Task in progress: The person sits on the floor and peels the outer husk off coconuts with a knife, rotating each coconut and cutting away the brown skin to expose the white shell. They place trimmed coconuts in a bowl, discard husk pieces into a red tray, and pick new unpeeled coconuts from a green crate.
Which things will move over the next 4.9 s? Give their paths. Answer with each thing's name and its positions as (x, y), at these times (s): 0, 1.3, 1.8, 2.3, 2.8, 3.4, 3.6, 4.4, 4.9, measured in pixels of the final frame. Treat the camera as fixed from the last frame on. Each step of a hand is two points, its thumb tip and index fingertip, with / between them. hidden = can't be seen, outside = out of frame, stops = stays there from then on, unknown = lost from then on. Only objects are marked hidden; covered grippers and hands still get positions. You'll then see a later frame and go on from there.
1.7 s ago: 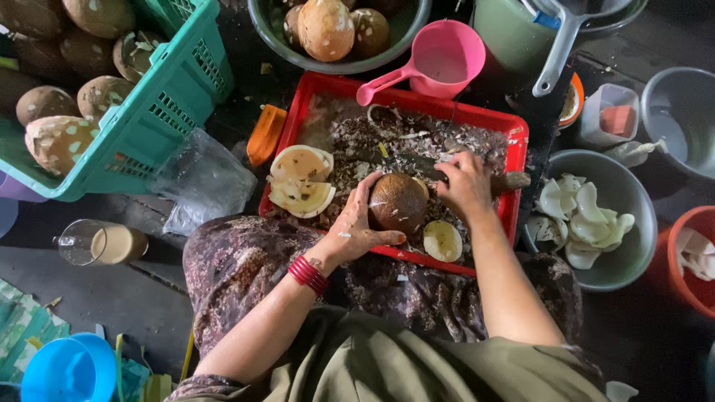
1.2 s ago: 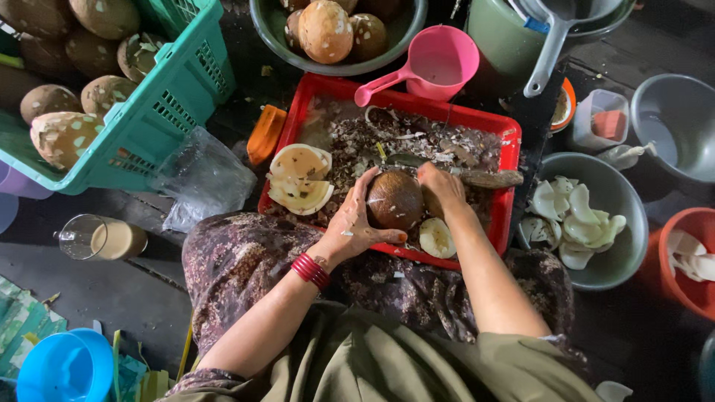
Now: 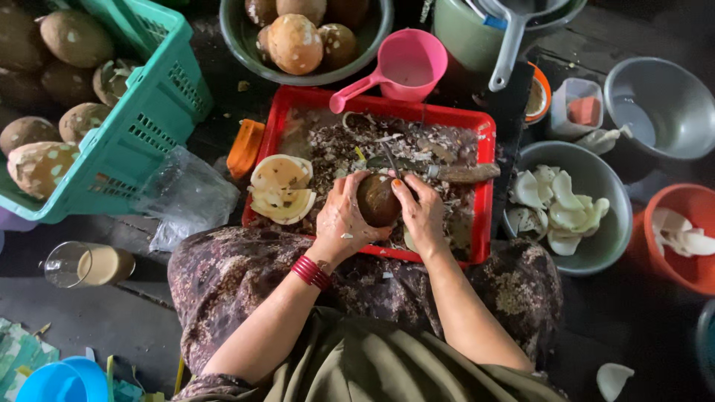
small dark-handled knife: (390, 160) (401, 165) (386, 168) hidden hidden hidden (360, 202) (385, 166) (384, 167)
right hand: (397, 183)/(395, 180) (411, 183)/(401, 175) (387, 187)/(383, 180) (386, 192)/(384, 177) (385, 204)/(384, 198) (394, 187)/(384, 188) (383, 206)/(382, 193) (393, 197)/(392, 189) (391, 186)/(390, 180)

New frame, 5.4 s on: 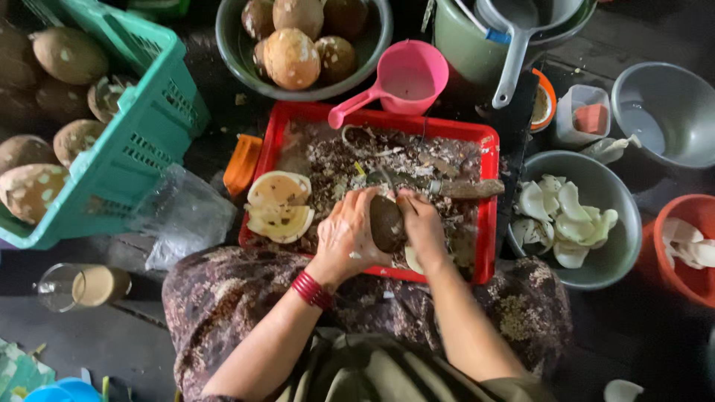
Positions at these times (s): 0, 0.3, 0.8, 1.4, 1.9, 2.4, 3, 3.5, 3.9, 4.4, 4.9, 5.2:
small dark-handled knife: (388, 182) (387, 187) (389, 184) (357, 213) (359, 212) (361, 210) (383, 186) (391, 186) (390, 177) (388, 173) (390, 177) (391, 179)
left hand: (384, 257)/(372, 192) (388, 254)/(374, 193) (386, 257)/(371, 192) (388, 239)/(379, 189) (389, 249)/(382, 195) (390, 242)/(369, 185) (385, 259)/(374, 193) (394, 258)/(384, 191) (386, 252)/(373, 192) (383, 254)/(375, 189) (382, 247)/(379, 184) (386, 255)/(382, 189)
right hand: (394, 198)/(389, 192) (396, 202)/(390, 201) (395, 200)/(387, 193) (391, 225)/(390, 218) (390, 218)/(386, 214) (381, 220)/(382, 206) (393, 196)/(389, 194) (404, 192)/(397, 189) (399, 198)/(391, 192) (390, 192)/(380, 189) (391, 198)/(390, 193) (397, 187)/(388, 190)

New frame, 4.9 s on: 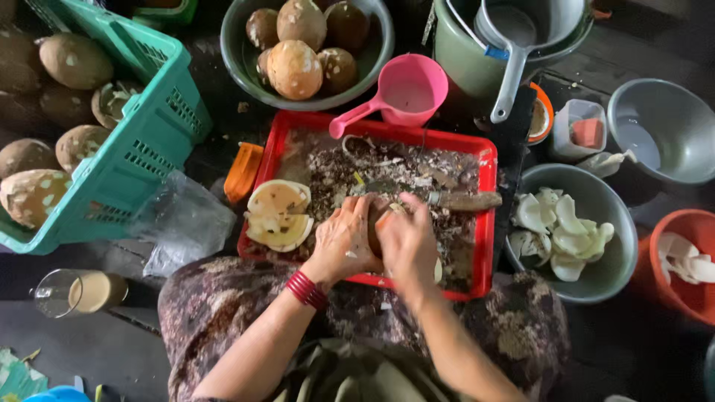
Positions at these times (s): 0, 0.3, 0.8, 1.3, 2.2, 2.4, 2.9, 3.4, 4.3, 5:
brown coconut: (377, 226) (382, 231) (381, 232) (383, 227) (391, 232) (382, 232) (376, 226) (374, 231) (379, 231) (384, 237)
small dark-handled knife: (389, 187) (390, 189) (393, 194) (393, 188) (396, 193) (411, 184) (370, 218) hidden hidden (395, 190)
left hand: (381, 257)/(378, 194) (384, 265)/(382, 199) (382, 266)/(375, 201) (386, 262)/(379, 198) (392, 269)/(390, 194) (391, 271)/(375, 192) (385, 254)/(379, 195) (386, 260)/(379, 200) (387, 257)/(382, 198) (384, 272)/(387, 203)
right hand: (389, 209)/(389, 203) (396, 197)/(387, 200) (394, 208)/(398, 208) (401, 201)/(392, 197) (414, 203)/(404, 196) (412, 213)/(402, 207) (393, 230)/(392, 218) (388, 233)/(387, 221) (396, 229)/(393, 218) (404, 211)/(395, 204)

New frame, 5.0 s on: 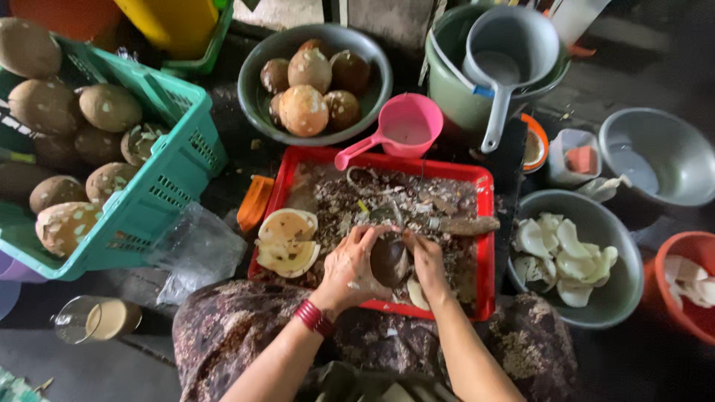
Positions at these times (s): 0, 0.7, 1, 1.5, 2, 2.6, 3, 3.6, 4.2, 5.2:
small dark-handled knife: (398, 217) (401, 215) (401, 214) (402, 217) (402, 218) (369, 254) (390, 240) (415, 223) (349, 259) (353, 254)
left hand: (388, 295)/(390, 229) (401, 300)/(389, 225) (400, 297)/(386, 223) (396, 293)/(383, 225) (391, 293)/(382, 226) (396, 276)/(383, 226) (392, 281)/(383, 227) (396, 295)/(385, 230) (393, 281)/(389, 226) (392, 278)/(379, 220)
right hand: (407, 237)/(398, 230) (411, 235)/(400, 237) (410, 232)/(397, 231) (413, 231)/(400, 228) (412, 230)/(400, 229) (391, 259)/(391, 243) (393, 246)/(393, 236) (429, 231)/(417, 226) (373, 267)/(373, 250) (386, 262)/(388, 250)

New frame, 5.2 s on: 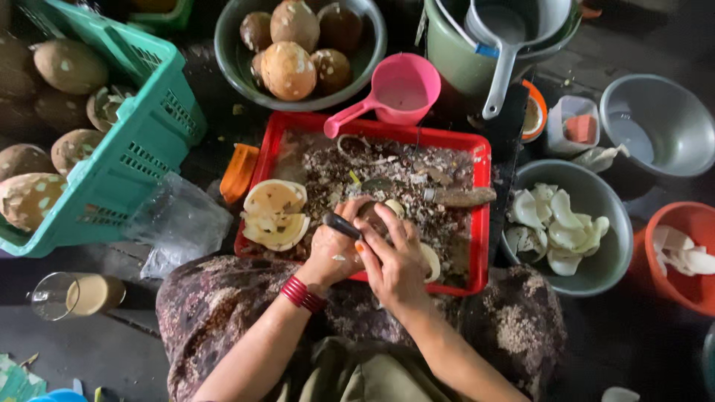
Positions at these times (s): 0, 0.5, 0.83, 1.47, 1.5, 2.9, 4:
small dark-handled knife: (344, 227) (386, 200) (410, 185) (383, 196) (388, 186) (388, 188) (350, 225)
left hand: (384, 251)/(371, 192) (382, 264)/(377, 211) (385, 268)/(373, 191) (378, 259)/(373, 198) (377, 261)/(372, 199) (381, 263)/(371, 194) (383, 246)/(373, 191)
right hand: (378, 235)/(381, 223) (386, 222)/(389, 228) (405, 217)/(396, 215) (389, 208)/(383, 204) (392, 201)/(383, 199) (403, 203)/(391, 200) (374, 238)/(375, 225)

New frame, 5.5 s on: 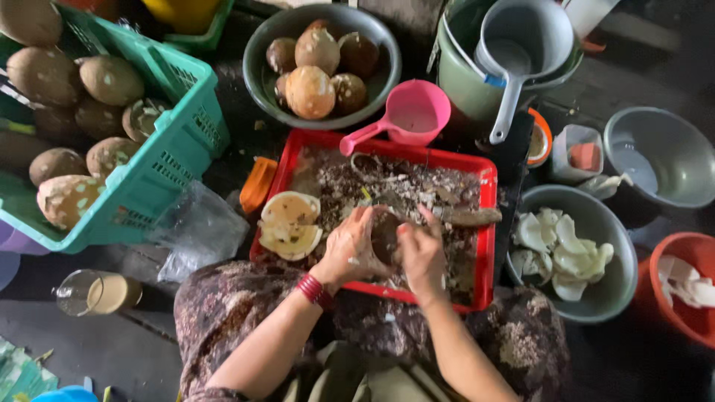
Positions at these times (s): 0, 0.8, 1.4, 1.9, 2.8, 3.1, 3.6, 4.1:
left hand: (390, 263)/(387, 209) (388, 270)/(380, 208) (392, 267)/(385, 207) (388, 274)/(388, 209) (386, 275)/(389, 211) (389, 270)/(386, 211) (383, 275)/(390, 213) (404, 256)/(384, 206)
right hand: (400, 239)/(402, 222) (403, 219)/(392, 214) (395, 245)/(394, 232) (402, 208)/(393, 212) (401, 211)/(394, 207) (400, 217)/(395, 212) (413, 210)/(401, 213) (424, 224)/(412, 216)

